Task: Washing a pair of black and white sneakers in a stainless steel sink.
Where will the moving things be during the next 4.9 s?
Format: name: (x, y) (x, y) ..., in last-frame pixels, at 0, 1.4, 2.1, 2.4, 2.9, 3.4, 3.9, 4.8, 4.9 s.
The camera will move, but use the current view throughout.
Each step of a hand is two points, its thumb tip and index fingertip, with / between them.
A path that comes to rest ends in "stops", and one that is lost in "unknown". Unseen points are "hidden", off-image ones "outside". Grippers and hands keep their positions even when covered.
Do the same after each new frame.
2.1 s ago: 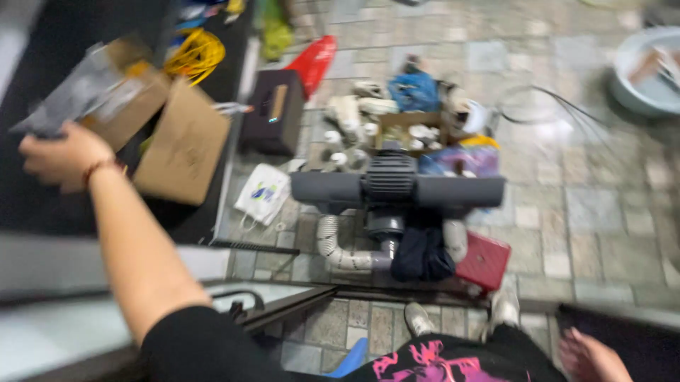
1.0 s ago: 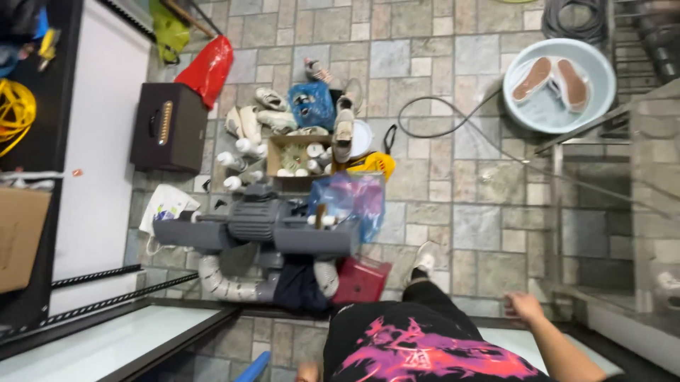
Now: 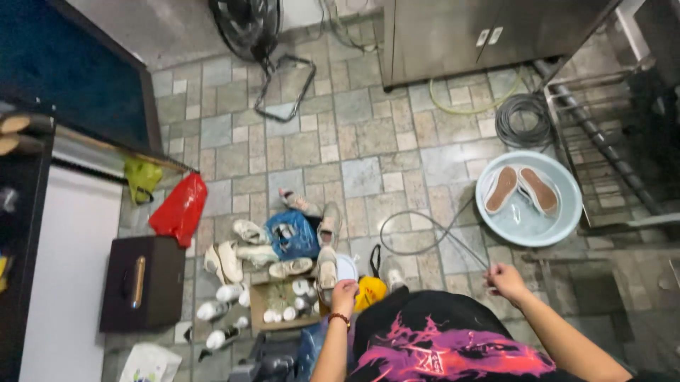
black and white sneaker: (500, 190) (500, 190) (500, 190) (500, 190) (500, 190) (495, 190) (508, 190) (542, 222) (541, 220)
left hand: (355, 282)/(356, 281) (398, 69)/(399, 71) (456, 74)/(459, 75) (460, 89)/(461, 89) (489, 109)/(489, 110) (486, 155)/(485, 157) (485, 159)/(483, 162) (489, 164)/(487, 166) (489, 164)/(487, 166)
right hand: (485, 274)/(489, 273) (463, 193)/(460, 191) (382, 203)/(382, 201) (431, 230)/(433, 227) (491, 189)/(500, 198) (483, 190)/(504, 199) (497, 188)/(511, 197) (517, 210)/(541, 215) (519, 208)/(545, 213)

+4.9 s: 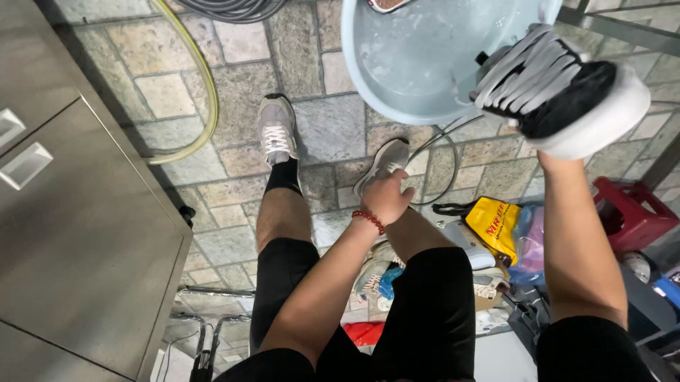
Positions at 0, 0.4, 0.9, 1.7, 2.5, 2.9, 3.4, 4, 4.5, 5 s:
black and white sneaker: (561, 93) (578, 123) (583, 128) (582, 78) (582, 96) (633, 90) hidden hidden hidden hidden
left hand: (412, 190)/(405, 176) (410, 187)/(402, 174) (408, 186)/(401, 174) (402, 182)/(393, 170) (394, 182)/(387, 169) (297, 208)/(285, 192) outside outside outside unknown
right hand: (509, 125)/(552, 83) (548, 125)/(553, 92) (560, 109)/(545, 87) (551, 112)/(531, 73) (582, 117)/(599, 84) (618, 121)/outside unknown

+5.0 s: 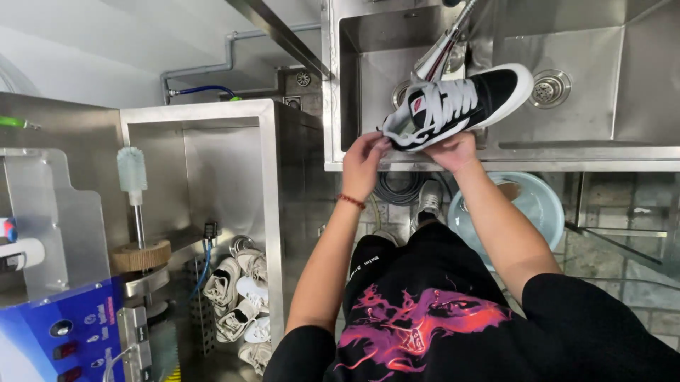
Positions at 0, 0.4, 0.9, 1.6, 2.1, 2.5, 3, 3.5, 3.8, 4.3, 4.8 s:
black and white sneaker: (455, 107) (431, 116) (417, 108) (442, 105) (457, 107) (459, 107) (461, 110) (455, 109) (459, 112) (450, 105) (448, 118)
left hand: (380, 146)/(379, 137) (400, 112)/(406, 118) (399, 110)/(399, 103) (409, 90)/(412, 100) (422, 80)/(422, 95) (429, 78)/(432, 93) (420, 93)/(433, 98) (417, 87)/(429, 95) (426, 94)/(435, 97) (406, 105)/(403, 95) (393, 113)/(403, 111)
right hand: (452, 137)/(431, 109) (423, 133)/(410, 119) (474, 118)/(483, 104) (487, 75)/(477, 90) (493, 94)/(490, 97) (499, 94)/(494, 95) (503, 96)/(493, 97) (499, 104)/(489, 101) (494, 103)/(488, 92) (502, 83)/(490, 84) outside

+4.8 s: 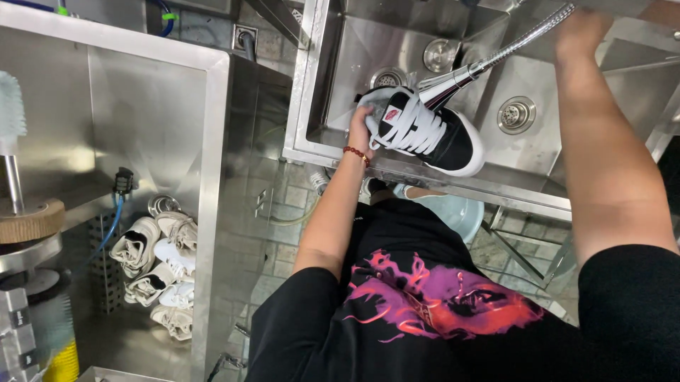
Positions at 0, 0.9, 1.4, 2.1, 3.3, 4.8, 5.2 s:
black and white sneaker: (423, 131) (468, 127) (456, 103) (403, 55) (370, 74) (393, 88) (391, 95)
left hand: (369, 108)/(379, 108) (412, 102)/(412, 92) (405, 104)/(406, 91) (378, 111)/(363, 101) (365, 76)/(352, 67) (365, 103)/(383, 103) (365, 116)/(380, 113)
right hand: (571, 6)/(568, 6) (498, 140)/(498, 99) (493, 100)/(486, 61) (389, 108)/(392, 102) (381, 96)/(380, 79) (396, 116)/(401, 103) (415, 112)/(413, 99)

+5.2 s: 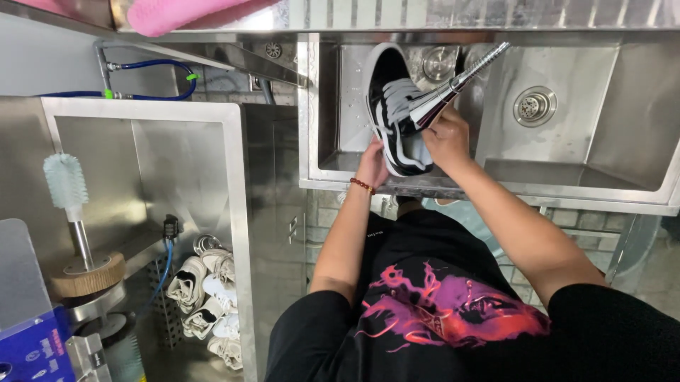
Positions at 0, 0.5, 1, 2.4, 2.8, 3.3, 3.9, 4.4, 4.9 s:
black and white sneaker: (397, 110) (391, 113) (386, 113) (389, 105) (392, 110) (387, 108) (388, 100) (416, 121) (418, 107)
left hand: (377, 134)/(392, 127) (387, 139)/(384, 120) (396, 140)/(390, 127) (369, 110)/(379, 117) (369, 108)/(384, 106) (368, 101)/(383, 111) (364, 103)/(352, 93) (400, 82)/(376, 80) (389, 112)/(384, 97)
right hand: (422, 124)/(418, 113) (425, 148)/(423, 131) (409, 110)/(410, 111) (418, 124)/(412, 116) (416, 131)/(411, 114) (408, 134)/(414, 117) (424, 123)/(423, 111) (446, 135)/(443, 114) (442, 121)/(446, 108)

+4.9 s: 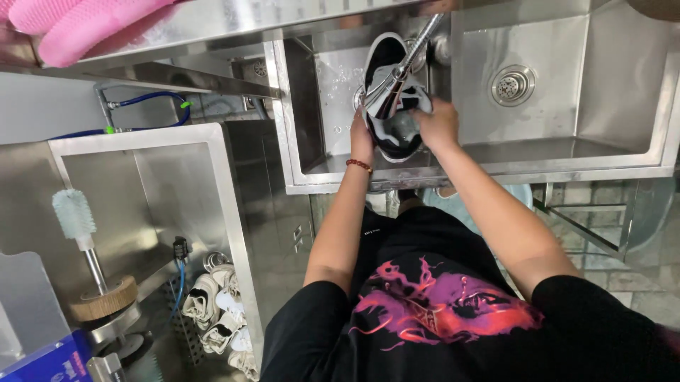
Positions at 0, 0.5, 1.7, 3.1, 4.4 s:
black and white sneaker: (393, 98) (350, 116) (381, 110) (348, 103) (339, 106)
left hand: (368, 107)/(361, 93) (330, 131)/(336, 119) (351, 125)/(357, 118) (349, 138)/(326, 113) (341, 143)/(311, 109)
right hand: (415, 108)/(418, 94) (387, 122)/(388, 114) (401, 97)/(394, 91) unknown

